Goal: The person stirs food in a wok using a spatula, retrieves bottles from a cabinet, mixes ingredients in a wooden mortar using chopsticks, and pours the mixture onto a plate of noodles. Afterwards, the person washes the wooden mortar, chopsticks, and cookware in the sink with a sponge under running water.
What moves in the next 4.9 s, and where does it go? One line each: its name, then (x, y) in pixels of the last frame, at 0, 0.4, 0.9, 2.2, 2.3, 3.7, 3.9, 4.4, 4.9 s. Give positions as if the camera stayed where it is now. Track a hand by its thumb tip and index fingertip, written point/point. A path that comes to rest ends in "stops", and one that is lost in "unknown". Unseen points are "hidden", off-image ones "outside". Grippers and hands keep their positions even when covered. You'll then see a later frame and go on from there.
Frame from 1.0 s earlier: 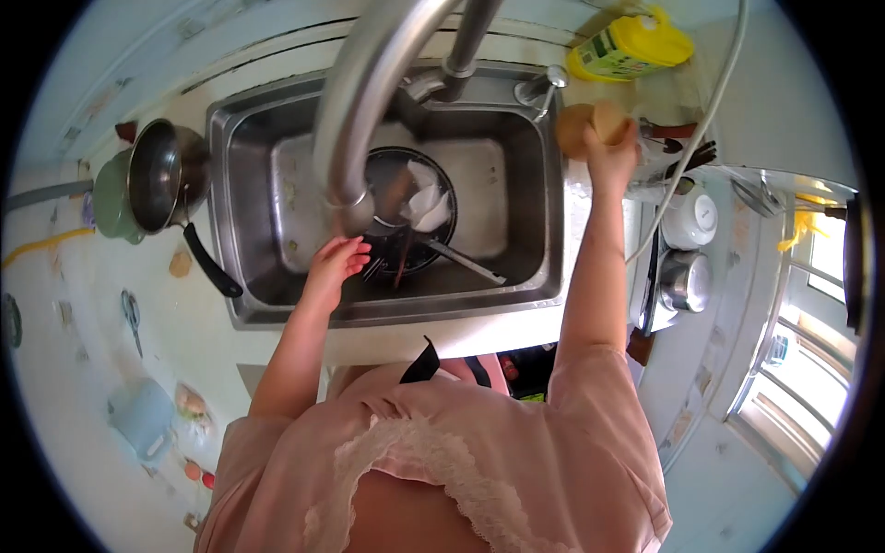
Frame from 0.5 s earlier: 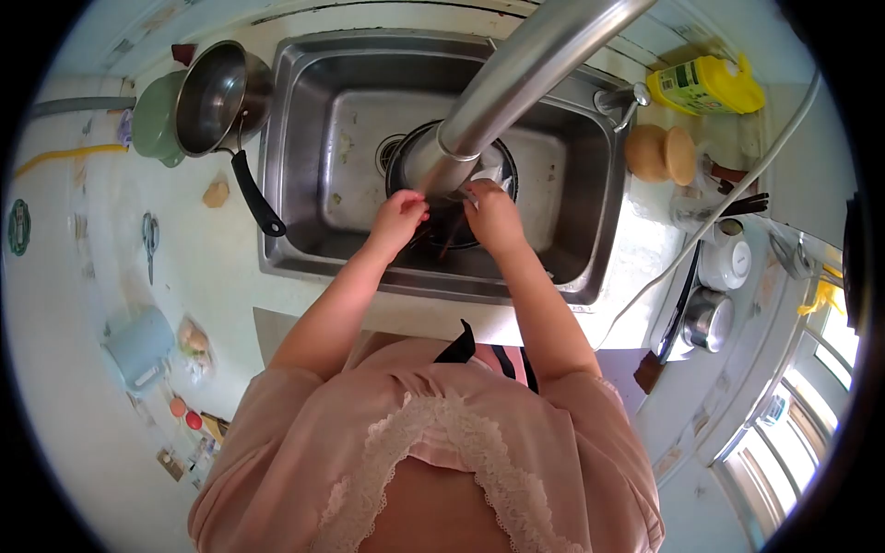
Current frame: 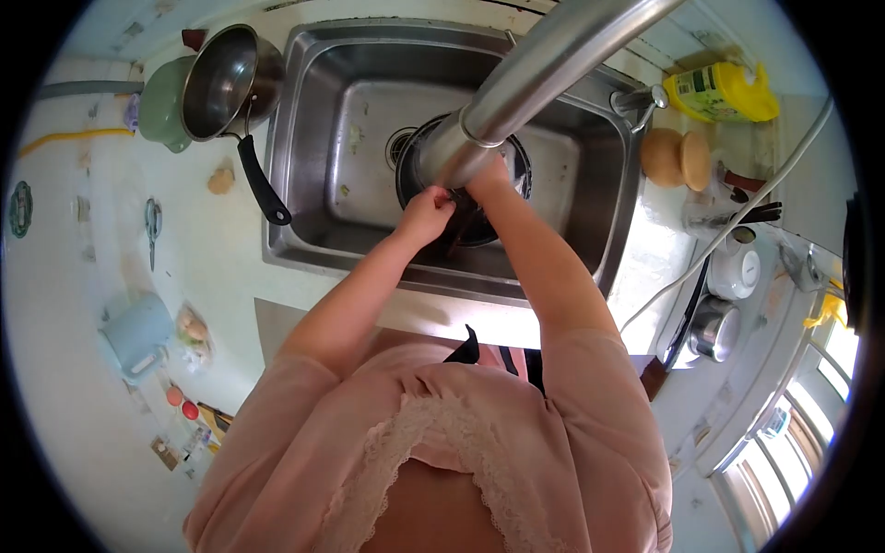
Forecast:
wooden pestle: hidden hidden (453, 214) (714, 296) (712, 291) (711, 302) stops
small steel bowl: (466, 164) (466, 164) (466, 164) (466, 164) (466, 164) (443, 183) (446, 181) (470, 176) (445, 133)
white dishcloth: (509, 166) (509, 166) (509, 166) (509, 166) (509, 166) (466, 194) (481, 177) (510, 144) (458, 188)
left hand: (453, 203)/(446, 197) (444, 190)/(436, 181) (450, 142)/(448, 147) (423, 177)/(422, 171) (429, 177)/(427, 173) (434, 181)/(436, 182) (437, 172)/(440, 174) (408, 154)/(423, 153) (447, 166)/(445, 151)
right hand: (464, 167)/(465, 159) (462, 178)/(465, 157) (442, 188)/(442, 182) (703, 303)/(716, 301) (702, 300)/(715, 297) (463, 209)/(471, 171) (469, 171)/(484, 131) (507, 146)/(497, 129) (457, 176)/(433, 164)

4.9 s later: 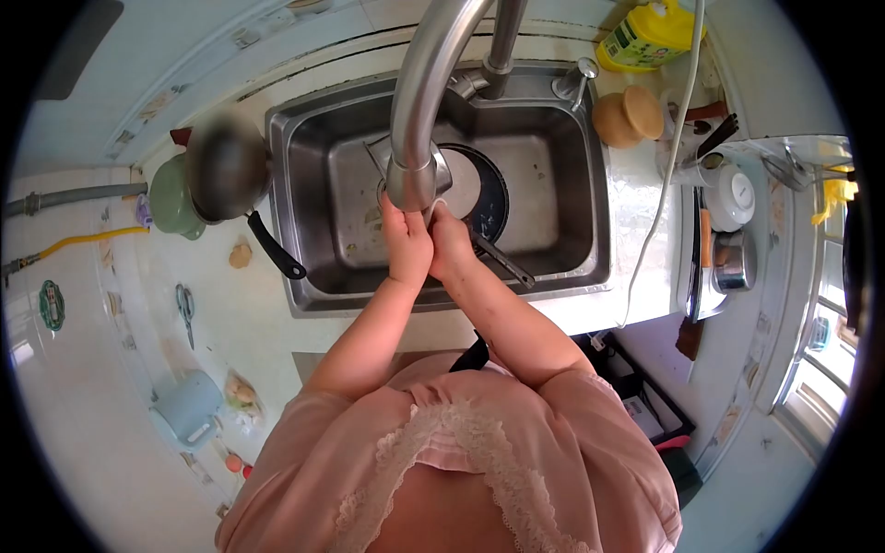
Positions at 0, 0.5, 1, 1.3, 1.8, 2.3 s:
small steel bowl: (411, 169) (423, 200) (427, 208) (425, 211) (438, 222) (435, 226)
white dishcloth: (434, 210) (440, 201) (446, 190) (450, 183) hidden hidden
left hand: (416, 195)/(412, 183) (415, 247)/(426, 235) (398, 225)/(380, 196) (400, 219)/(381, 196) (405, 215)/(396, 200) (393, 208)/(408, 215)
right hand: (432, 201)/(409, 197) (463, 175)/(440, 181) (452, 215)/(461, 216) (456, 194)/(459, 181) (404, 229)/(400, 222) (412, 239)/(409, 232)

